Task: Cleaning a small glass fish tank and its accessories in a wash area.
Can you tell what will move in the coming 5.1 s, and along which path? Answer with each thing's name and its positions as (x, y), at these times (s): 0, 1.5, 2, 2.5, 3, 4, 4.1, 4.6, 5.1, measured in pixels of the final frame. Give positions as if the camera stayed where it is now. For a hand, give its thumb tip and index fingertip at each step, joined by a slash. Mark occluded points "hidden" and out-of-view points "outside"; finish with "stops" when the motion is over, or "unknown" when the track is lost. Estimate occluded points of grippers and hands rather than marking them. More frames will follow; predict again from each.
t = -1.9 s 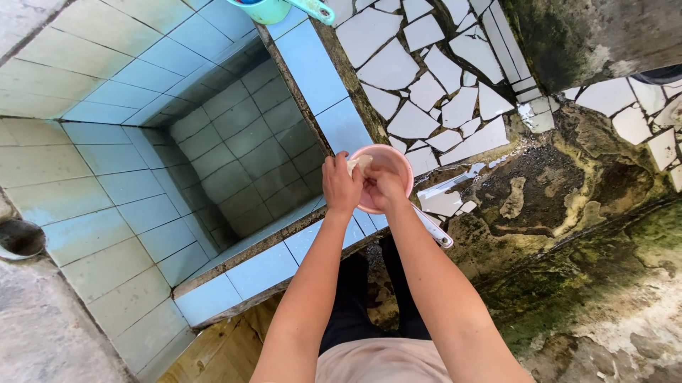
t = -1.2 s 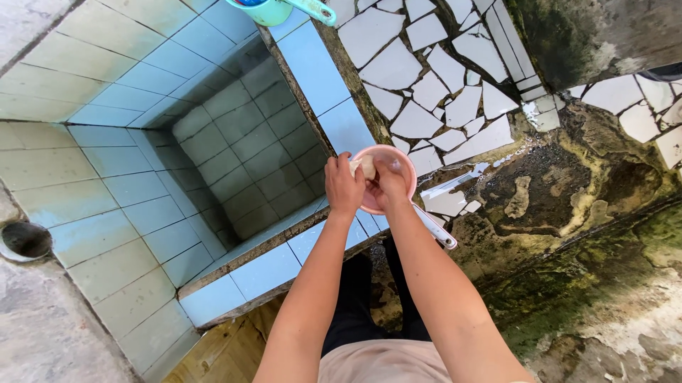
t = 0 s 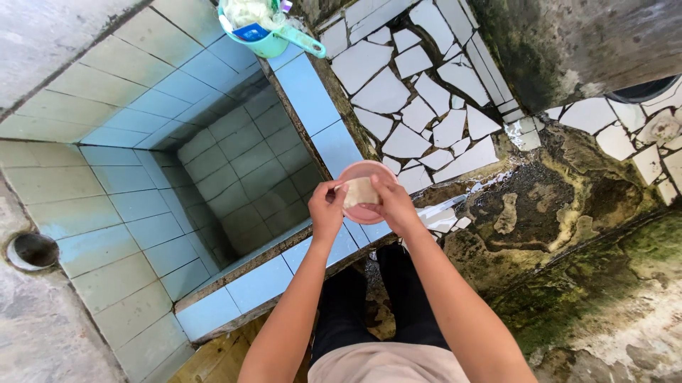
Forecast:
beige filter sponge: (360, 191) (363, 160) stops
left hand: (345, 186)/(341, 183) (359, 156)/(352, 143) (356, 156)/(351, 146) (357, 157)/(352, 148) stops
right hand: (378, 174)/(369, 180) (377, 150)/(371, 155) (370, 152)/(366, 156) (369, 154)/(366, 157) (369, 153)/(365, 159) (366, 167)/(368, 158) (366, 169)/(367, 160) (368, 165)/(370, 158) (369, 156)/(366, 163)

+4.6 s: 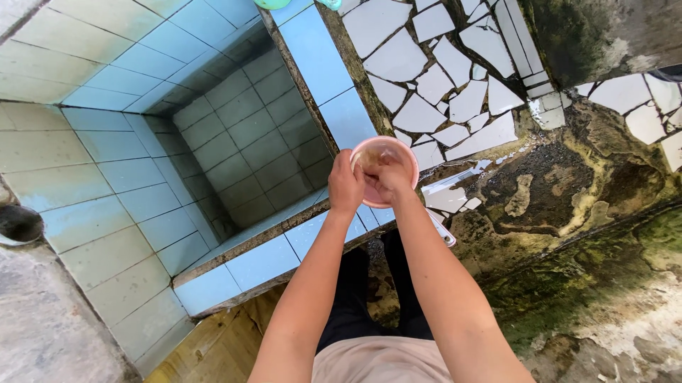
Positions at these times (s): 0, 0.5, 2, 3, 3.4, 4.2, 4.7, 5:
beige filter sponge: (369, 161) (364, 163) (367, 165) (372, 165) (377, 158) (447, 131) (471, 116) (487, 106)
left hand: (358, 161)/(352, 153) (357, 161)/(351, 155) (357, 162)/(351, 155) (357, 162)/(349, 155) (355, 157)/(344, 153) (467, 132)/(447, 126) (474, 106)/(466, 107) (481, 74)/(485, 70)
right hand: (369, 163)/(372, 153) (372, 153)/(368, 159) (370, 158)/(368, 157) (373, 163)/(371, 160) (372, 160)/(385, 150) (487, 103)/(450, 128) (495, 95)/(489, 79) (527, 88)/(483, 63)

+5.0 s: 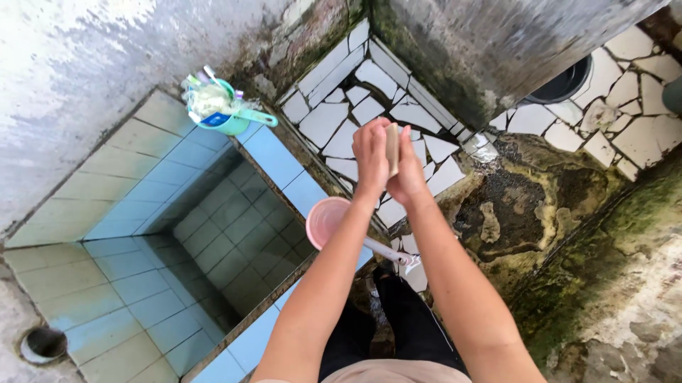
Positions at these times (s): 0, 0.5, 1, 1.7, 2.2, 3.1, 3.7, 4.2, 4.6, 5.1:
pink plastic water dipper: (331, 223) (331, 223) (331, 223) (377, 150) (440, 39) (451, 31) (419, 114) (331, 200) (327, 206) (319, 203)
beige filter sponge: (392, 148) (366, 151) (344, 155) (317, 162) (401, 122) (368, 130) (340, 130) (314, 130) (301, 152) (423, 152)
left hand: (378, 130)/(384, 127) (393, 130)/(394, 115) (334, 145)/(349, 131) (316, 149)/(311, 147) (404, 105)/(403, 99) (371, 111)/(369, 111) (369, 101)/(359, 125) (299, 111)/(305, 113) (283, 137)/(290, 133) (419, 125)/(425, 125)
right hand: (407, 129)/(378, 123) (399, 126)/(390, 132) (371, 207)/(377, 213) (387, 186)/(397, 183) (414, 97)/(437, 100) (431, 95)/(448, 103) (408, 149)/(422, 151) (352, 228)/(358, 214) (348, 236)/(363, 215) (440, 151)/(433, 147)

